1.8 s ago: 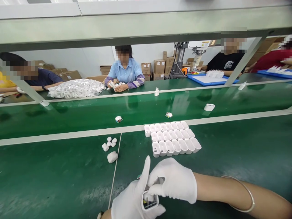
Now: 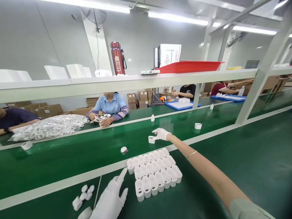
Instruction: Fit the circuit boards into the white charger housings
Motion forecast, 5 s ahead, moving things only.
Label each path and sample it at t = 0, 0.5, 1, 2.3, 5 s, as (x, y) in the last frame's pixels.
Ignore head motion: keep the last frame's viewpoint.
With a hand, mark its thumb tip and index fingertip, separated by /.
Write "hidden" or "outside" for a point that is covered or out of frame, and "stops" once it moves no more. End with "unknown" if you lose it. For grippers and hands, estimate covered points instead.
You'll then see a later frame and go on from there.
white charger housing: (130, 166) (127, 170) (123, 198) outside (160, 138)
circuit board with white pad: (162, 140) (173, 134) (139, 191) outside hidden
circuit board with white pad: (124, 150) (124, 150) (124, 150) (124, 150) (174, 137)
left hand: (125, 189)/(128, 184) (127, 173)/(127, 171) (124, 204)/(125, 183) outside/(127, 202) unknown

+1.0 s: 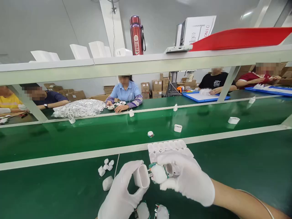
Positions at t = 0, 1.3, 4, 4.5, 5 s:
white charger housing: (142, 176) (141, 196) (185, 127) stops
white charger housing: (154, 170) (154, 170) hidden hidden (135, 187)
circuit board with white pad: (157, 174) (146, 195) hidden hidden hidden
circuit board with white pad: (151, 134) (151, 134) (194, 128) (192, 129) (180, 142)
left hand: (141, 181)/(142, 163) (144, 199)/(145, 180) unknown
right hand: (160, 186)/(157, 162) outside/(145, 191) (191, 113)/(191, 110) (194, 120)/(197, 118) unknown

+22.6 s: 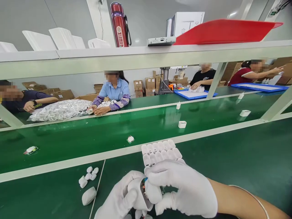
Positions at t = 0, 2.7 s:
white charger housing: (139, 194) outside
circuit board with white pad: (152, 191) outside
left hand: (138, 188)/(148, 188) outside/(148, 214)
right hand: (154, 216)/(161, 206) outside/(132, 199)

